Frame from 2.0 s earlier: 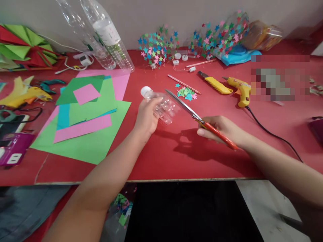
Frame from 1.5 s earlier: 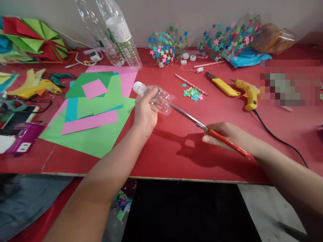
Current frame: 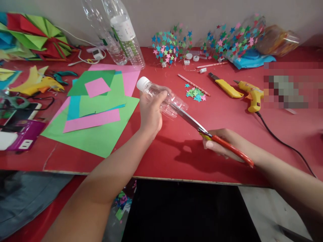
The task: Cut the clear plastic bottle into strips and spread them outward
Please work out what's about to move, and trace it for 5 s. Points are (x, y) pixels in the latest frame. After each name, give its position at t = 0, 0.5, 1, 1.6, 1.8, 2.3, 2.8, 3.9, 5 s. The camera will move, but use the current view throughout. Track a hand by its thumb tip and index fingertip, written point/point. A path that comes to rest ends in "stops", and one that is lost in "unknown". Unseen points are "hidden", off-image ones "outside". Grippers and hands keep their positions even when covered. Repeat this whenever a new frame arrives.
clear plastic bottle top with white cap: (163, 98) (163, 98) (166, 100) (169, 102) (169, 102) (173, 104) (171, 103) (175, 105) (181, 113)
scissors with orange and yellow handles: (206, 134) (206, 135) (205, 135) (205, 134) (205, 134) (206, 134) (206, 134) (207, 133) (209, 116)
left hand: (168, 90)/(158, 88) (170, 92)/(159, 89) (172, 94)/(161, 91) (176, 95)/(164, 92) (175, 96)/(163, 92) (181, 100)/(168, 94) (180, 99)/(167, 94) (186, 105)/(172, 96) (188, 106)/(179, 98)
right hand: (201, 148)/(213, 151) (199, 149)/(213, 151) (198, 148)/(213, 152) (198, 148)/(213, 150) (197, 148)/(213, 151) (198, 147)/(211, 151) (198, 148)/(213, 151) (200, 145)/(212, 150) (202, 128)/(215, 130)

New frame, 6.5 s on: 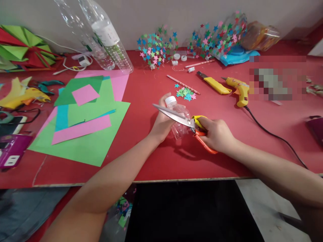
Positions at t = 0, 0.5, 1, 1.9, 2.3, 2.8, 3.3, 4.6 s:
clear plastic bottle top with white cap: (178, 117) (178, 117) (151, 102) (148, 100) stops
scissors with orange and yellow handles: (192, 124) (188, 129) (198, 125) stops
left hand: (186, 113)/(173, 97) (186, 112)/(176, 106) (154, 93)/(147, 90) (146, 87)/(145, 90) (147, 87)/(147, 90) (148, 88)/(147, 91) (147, 88)/(147, 91) (147, 86)/(145, 90)
right hand: (197, 132)/(205, 131) (193, 132)/(199, 134) (194, 140)/(207, 140) (195, 141)/(206, 145) (194, 140)/(207, 144) (193, 142)/(210, 145) (193, 141)/(204, 145) (192, 141)/(203, 144)

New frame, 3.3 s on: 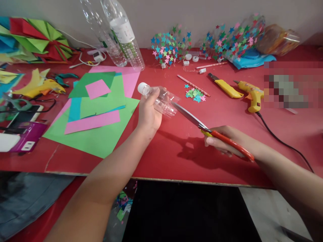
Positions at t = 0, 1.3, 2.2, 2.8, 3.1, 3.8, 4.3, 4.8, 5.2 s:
clear plastic bottle top with white cap: (160, 99) (160, 98) (159, 98) (163, 99) (165, 99) (167, 100) (171, 102) (173, 105) (173, 105)
left hand: (160, 86)/(159, 89) (160, 85)/(157, 88) (165, 85)/(157, 89) (166, 88)/(158, 89) (170, 89)/(160, 88) (170, 90)/(161, 91) (175, 95)/(165, 92) (179, 97)/(169, 94) (179, 98)/(168, 94)

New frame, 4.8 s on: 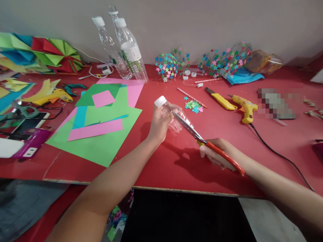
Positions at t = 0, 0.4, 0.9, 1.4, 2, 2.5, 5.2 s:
clear plastic bottle top with white cap: (173, 116) (173, 116) (173, 116) (175, 117) (178, 119) (180, 120) hidden
left hand: (179, 110)/(170, 106) (179, 110)/(169, 106) (180, 112)/(172, 106) (180, 112)/(171, 108) (185, 114)/(176, 109) (186, 113)/(176, 110) unknown

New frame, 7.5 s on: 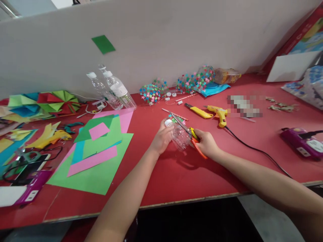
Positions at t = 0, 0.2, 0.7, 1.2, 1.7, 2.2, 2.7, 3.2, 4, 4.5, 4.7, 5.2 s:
clear plastic bottle top with white cap: (178, 134) (178, 137) (177, 139) (177, 139) (177, 143) (173, 139) (162, 128) (155, 134) (151, 132) (154, 133) (155, 133) (156, 134)
scissors with orange and yellow handles: (189, 132) (189, 136) (190, 134) (188, 137) (187, 137) (181, 146) (190, 128) (192, 142) (191, 147) (189, 148) stops
left hand: (174, 126)/(171, 119) (174, 132)/(172, 123) (175, 134)/(171, 125) (175, 134)/(177, 124) (177, 134)/(177, 127) (178, 135)/(172, 129) (164, 122)/(163, 122) (156, 126)/(154, 126) (150, 123)/(149, 124) (153, 123)/(151, 125) (155, 124)/(153, 125) (155, 124)/(154, 126)
right hand: (190, 140)/(197, 141) (188, 142)/(195, 143) (189, 140)/(198, 141) (189, 144)/(196, 142) (188, 144)/(195, 144) (185, 151)/(192, 149) (183, 137)/(195, 139) (191, 146)/(200, 157) (190, 159)/(202, 160) (187, 158)/(201, 162) (186, 158)/(198, 163) (186, 158)/(197, 163)

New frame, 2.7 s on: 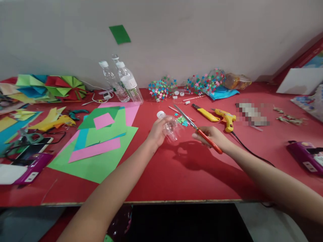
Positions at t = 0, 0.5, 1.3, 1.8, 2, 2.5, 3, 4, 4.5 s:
clear plastic bottle top with white cap: (169, 126) (161, 130) (157, 128) (160, 129) (161, 129) stops
scissors with orange and yellow handles: (197, 128) (198, 143) (197, 148) (195, 148) stops
left hand: (172, 119)/(169, 120) (163, 123)/(160, 123) (157, 119)/(155, 120) (160, 119)/(158, 121) (162, 120)/(160, 121) (163, 121)/(161, 122) (164, 122)/(161, 123) stops
right hand: (190, 137)/(201, 140) (197, 146)/(205, 159) (196, 160)/(206, 162) (193, 158)/(205, 164) (192, 158)/(202, 165) (192, 158)/(201, 164) (190, 157)/(201, 164) (189, 159)/(200, 164) (188, 158)/(200, 164)

